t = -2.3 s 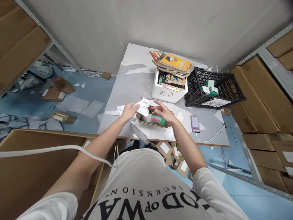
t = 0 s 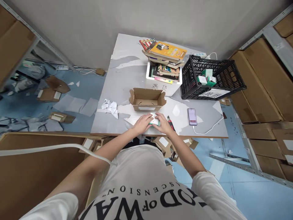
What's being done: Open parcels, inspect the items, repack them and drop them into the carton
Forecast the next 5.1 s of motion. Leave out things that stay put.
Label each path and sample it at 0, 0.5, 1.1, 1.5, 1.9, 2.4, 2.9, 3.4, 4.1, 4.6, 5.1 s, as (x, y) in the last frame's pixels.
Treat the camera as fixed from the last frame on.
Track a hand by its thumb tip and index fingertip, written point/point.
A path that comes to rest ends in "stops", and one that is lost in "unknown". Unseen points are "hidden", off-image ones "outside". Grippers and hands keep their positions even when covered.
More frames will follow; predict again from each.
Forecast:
cream white thermos bottle: hidden hidden (156, 119) (155, 119) (154, 119) (153, 119) (159, 117) (167, 110) (155, 109) (160, 112) (159, 117)
left hand: (151, 125)/(154, 121) (150, 126)/(153, 127) (149, 128)/(153, 119) (150, 129)/(150, 119) (154, 129)/(155, 113) (152, 127)/(154, 115) (155, 126)/(153, 115) (155, 129)/(149, 112) (162, 127)/(155, 112) (163, 128)/(152, 112) (152, 135)/(158, 126)
right hand: (153, 126)/(154, 120) (155, 123)/(154, 116) (159, 122)/(156, 117) (161, 122)/(159, 122) (153, 122)/(157, 119) (151, 123)/(156, 118) (157, 122)/(159, 114) (181, 111)/(182, 98) (164, 119)/(155, 119) (171, 105)/(171, 93) (171, 99)/(164, 94)

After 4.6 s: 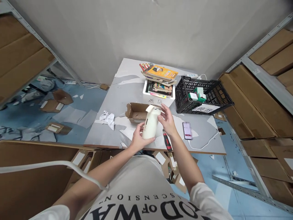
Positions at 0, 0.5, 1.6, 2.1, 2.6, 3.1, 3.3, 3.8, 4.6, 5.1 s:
cream white thermos bottle: (152, 122) (150, 127) (146, 124) (144, 124) (147, 126) (153, 125) (150, 126) (145, 129) stops
left hand: (155, 138)/(145, 122) (142, 143)/(149, 137) (134, 132)/(145, 136) (133, 136)/(136, 132) (133, 131)/(144, 139) (146, 140)/(144, 122) (147, 139)/(145, 124) stops
right hand: (159, 116)/(161, 106) (161, 111)/(156, 107) (154, 111)/(158, 107) (151, 118)/(156, 107) (156, 117)/(160, 109) (162, 126)/(169, 120) (157, 128)/(163, 121) (144, 136)/(144, 128) (147, 136)/(146, 134) (146, 133)/(147, 133)

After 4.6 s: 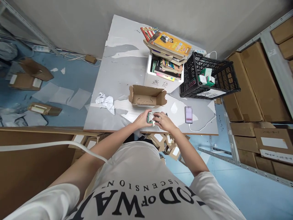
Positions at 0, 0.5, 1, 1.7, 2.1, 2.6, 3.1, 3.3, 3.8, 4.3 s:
green and white product box: (151, 119) (151, 118) (154, 120) (153, 118) (153, 119) (165, 114) (245, 79) (223, 83) (216, 83) (220, 83)
left hand: (153, 125)/(152, 111) (153, 125)/(152, 112) (152, 125)/(153, 122) (154, 125)/(153, 112) (154, 124)/(153, 111) (144, 126)/(139, 112) (134, 128)/(133, 123) unknown
right hand: (155, 124)/(153, 121) (152, 121)/(153, 120) (153, 122)/(156, 116) (157, 121)/(155, 120) (152, 130)/(151, 118) (168, 118)/(166, 108) (249, 78)/(266, 74) (225, 80)/(238, 76) (213, 86)/(227, 81) (163, 110)/(164, 104)

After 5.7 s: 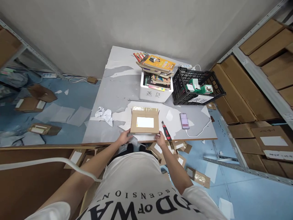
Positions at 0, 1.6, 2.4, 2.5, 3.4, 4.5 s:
long brown cardboard mailer box: (145, 122) (143, 112) (140, 110) (140, 109) (140, 110) (144, 111)
red and black utility knife: (166, 131) (163, 125) (143, 110) (143, 111) (145, 111) (168, 129)
left hand: (134, 135)/(133, 130) (144, 121)/(145, 122) stops
right hand: (156, 137)/(156, 132) (161, 119)/(160, 121) (145, 115)/(139, 109) (143, 116)/(136, 109) (146, 114)/(141, 111) (170, 129)/(169, 127)

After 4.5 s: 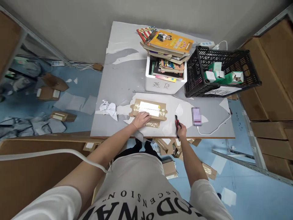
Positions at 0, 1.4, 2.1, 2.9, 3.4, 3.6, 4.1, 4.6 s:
crumpled white packing paper: (108, 109) (122, 107) (138, 117) (184, 160) hidden hidden hidden hidden
long brown cardboard mailer box: (149, 112) (135, 103) (172, 128) (207, 185) (203, 199) (203, 199) hidden hidden
left hand: (150, 119)/(152, 117) (123, 105)/(119, 100) (139, 121)/(144, 111) (189, 155)/(183, 149) (182, 147)/(178, 140) (162, 141)/(161, 131) (106, 161)/(104, 150) (75, 195)/(76, 182)
right hand: (179, 126)/(179, 123) (171, 112)/(164, 109) (195, 141)/(183, 131) (214, 195)/(204, 183) (213, 163)/(207, 155) (202, 142)/(199, 135) (155, 131)/(154, 125) (118, 144)/(120, 137)

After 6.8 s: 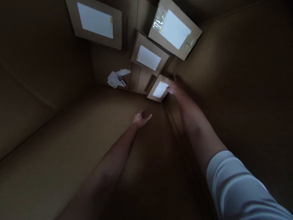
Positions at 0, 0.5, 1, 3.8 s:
sealed brown parcel with white label: (160, 89) (160, 91) (162, 89) (232, 199)
right hand: (166, 88)/(167, 81) (164, 92)/(165, 80) (159, 94)/(157, 88) outside/(284, 206)

